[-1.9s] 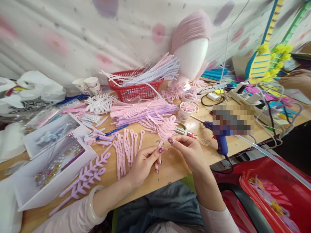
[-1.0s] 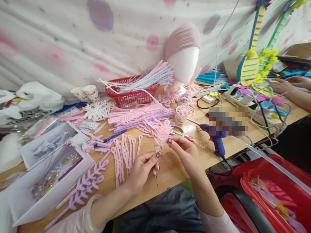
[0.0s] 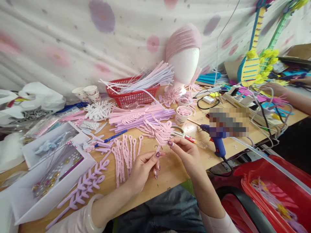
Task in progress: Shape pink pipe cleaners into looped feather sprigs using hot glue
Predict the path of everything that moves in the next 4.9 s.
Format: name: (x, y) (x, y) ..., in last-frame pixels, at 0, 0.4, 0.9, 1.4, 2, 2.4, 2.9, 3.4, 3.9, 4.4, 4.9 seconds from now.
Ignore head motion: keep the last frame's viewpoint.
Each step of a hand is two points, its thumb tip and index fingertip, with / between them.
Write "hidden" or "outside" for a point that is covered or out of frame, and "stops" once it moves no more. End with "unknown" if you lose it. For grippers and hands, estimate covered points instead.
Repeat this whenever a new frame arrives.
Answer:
right hand: (170, 143)/(168, 144) (170, 143)/(169, 145) (169, 144)/(167, 143) (169, 141)/(168, 139) (169, 141)/(168, 140) (167, 145)/(166, 144) (169, 143)/(166, 143) (189, 138)/(175, 128) (188, 139)/(174, 133) (190, 139)/(173, 136) (190, 140)/(173, 141)

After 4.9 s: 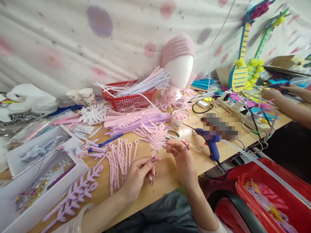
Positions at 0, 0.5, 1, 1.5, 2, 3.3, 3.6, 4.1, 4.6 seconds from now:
pink pipe cleaner feather sprig: (157, 137) (155, 136) (154, 135) (147, 134) (142, 133) (142, 135) (136, 135) (136, 134) (146, 136)
short pink pipe cleaner piece: hidden hidden hidden hidden hidden (153, 155) (153, 156) (154, 157) (159, 164)
left hand: (157, 158)/(162, 161) (155, 156)/(161, 158) (153, 154)/(158, 151) (151, 153)/(154, 155) (149, 153)/(151, 154) (151, 154)/(151, 155) (150, 154)/(148, 160) (148, 152)/(147, 160) (155, 156)/(153, 163)
right hand: (185, 145)/(169, 145) (182, 148)/(168, 153) (209, 156)/(223, 174) (187, 136)/(184, 134) (182, 116)/(175, 114) (154, 152)/(160, 159) (156, 151)/(158, 158) (203, 149)/(207, 161) (204, 140)/(204, 139)

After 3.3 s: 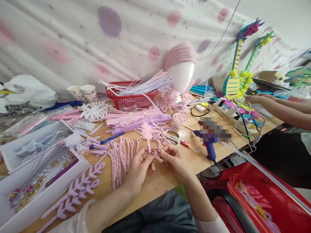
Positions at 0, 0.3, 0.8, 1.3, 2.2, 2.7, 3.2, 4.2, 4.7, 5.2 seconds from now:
pink pipe cleaner feather sprig: (147, 133) (140, 133) (141, 132) (150, 134) (154, 135) (155, 136) (157, 137) (150, 135) (147, 134) (158, 135)
blue hot glue gun: (207, 139) (207, 139) (208, 138) (211, 138) (184, 159) (184, 160) (186, 159) (204, 137) stops
short pink pipe cleaner piece: (156, 153) (157, 154) (158, 154) (163, 161) (164, 165) (164, 165) (166, 167) (163, 162) (161, 161) (161, 148)
left hand: (155, 151)/(155, 153) (155, 152)/(152, 158) (153, 150)/(150, 157) (160, 154)/(156, 161) (161, 156)/(157, 164) (161, 157)/(157, 164) (162, 158)/(158, 166) (159, 155)/(155, 162) (157, 153)/(155, 161) (161, 155)/(158, 163)
right hand: (158, 150)/(162, 157) (160, 149)/(161, 156) (204, 149)/(206, 160) (203, 141)/(202, 141) (174, 164)/(181, 169) (174, 164)/(182, 169) (176, 164)/(178, 168) (205, 152)/(213, 160) (170, 162)/(168, 163) (168, 147)/(167, 150)

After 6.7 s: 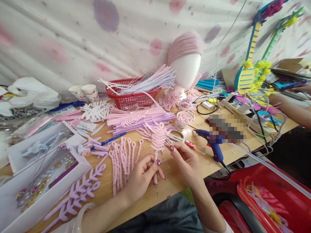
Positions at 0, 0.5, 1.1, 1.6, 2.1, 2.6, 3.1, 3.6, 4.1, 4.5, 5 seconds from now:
blue hot glue gun: (213, 140) (213, 140) (212, 137) (237, 144) (215, 153) (188, 165) (188, 166) (190, 165) (190, 166) (191, 166) (223, 145)
right hand: (171, 148)/(168, 150) (219, 152)/(227, 159) (211, 143)/(215, 141) (223, 144)/(221, 146) unknown

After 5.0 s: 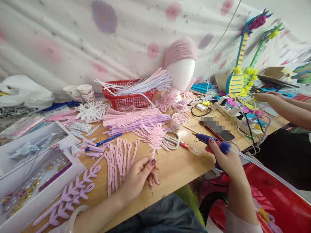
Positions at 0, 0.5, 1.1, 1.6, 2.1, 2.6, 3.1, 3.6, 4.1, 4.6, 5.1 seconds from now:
pink pipe cleaner feather sprig: (156, 137) (153, 137) (152, 137) (152, 136) (151, 135) (149, 135) (150, 136) (145, 134) (150, 136) (144, 136) (146, 136)
blue hot glue gun: (215, 144) (208, 140) stops
short pink pipe cleaner piece: (155, 148) (152, 146) (151, 146) (151, 145) (150, 145) (149, 145) (150, 147) (146, 145) stops
short pink pipe cleaner piece: hidden hidden hidden hidden (179, 120) (156, 167) (159, 167) (163, 163) (159, 164) (160, 164) (164, 155)
left hand: (156, 159)/(157, 171) (156, 157)/(156, 169) (154, 157)/(154, 168) (155, 157)/(155, 167) (153, 156)/(154, 166) (154, 156)/(156, 165) (158, 160)/(160, 168) (154, 158)/(156, 163) (156, 160)/(158, 166) (154, 159)/(157, 164) (154, 160)/(157, 169)
right hand: (208, 140)/(206, 149) (206, 157)/(215, 167) (180, 120)/(180, 126) (176, 120)/(186, 126) (179, 122)/(179, 126) (161, 166)/(159, 168) (163, 164)/(161, 166) (171, 160)/(169, 164) (163, 166)/(161, 165) (164, 163)/(164, 165) (171, 154)/(171, 156)

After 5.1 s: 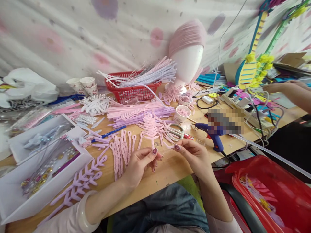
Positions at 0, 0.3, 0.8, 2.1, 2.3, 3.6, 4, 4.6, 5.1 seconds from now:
pink pipe cleaner feather sprig: (151, 127) (157, 130) (144, 127) (157, 130) (157, 130) (159, 130) stops
short pink pipe cleaner piece: (152, 137) (157, 140) (146, 136) (157, 140) (157, 140) (158, 140) stops
short pink pipe cleaner piece: (169, 146) (160, 145) (164, 154) (159, 143) stops
left hand: (159, 151)/(162, 159) (161, 153)/(164, 164) (156, 148)/(159, 155) (163, 151)/(163, 161) (162, 151)/(164, 161) (162, 152)/(163, 162) (163, 153)/(163, 164) stops
right hand: (175, 146)/(175, 147) (167, 144)/(167, 145) (173, 151)/(172, 153) (167, 140)/(166, 141) (167, 142)/(164, 142) (171, 142)/(171, 142) (170, 143)/(167, 142) (167, 141)/(167, 146) (167, 146)/(166, 147)

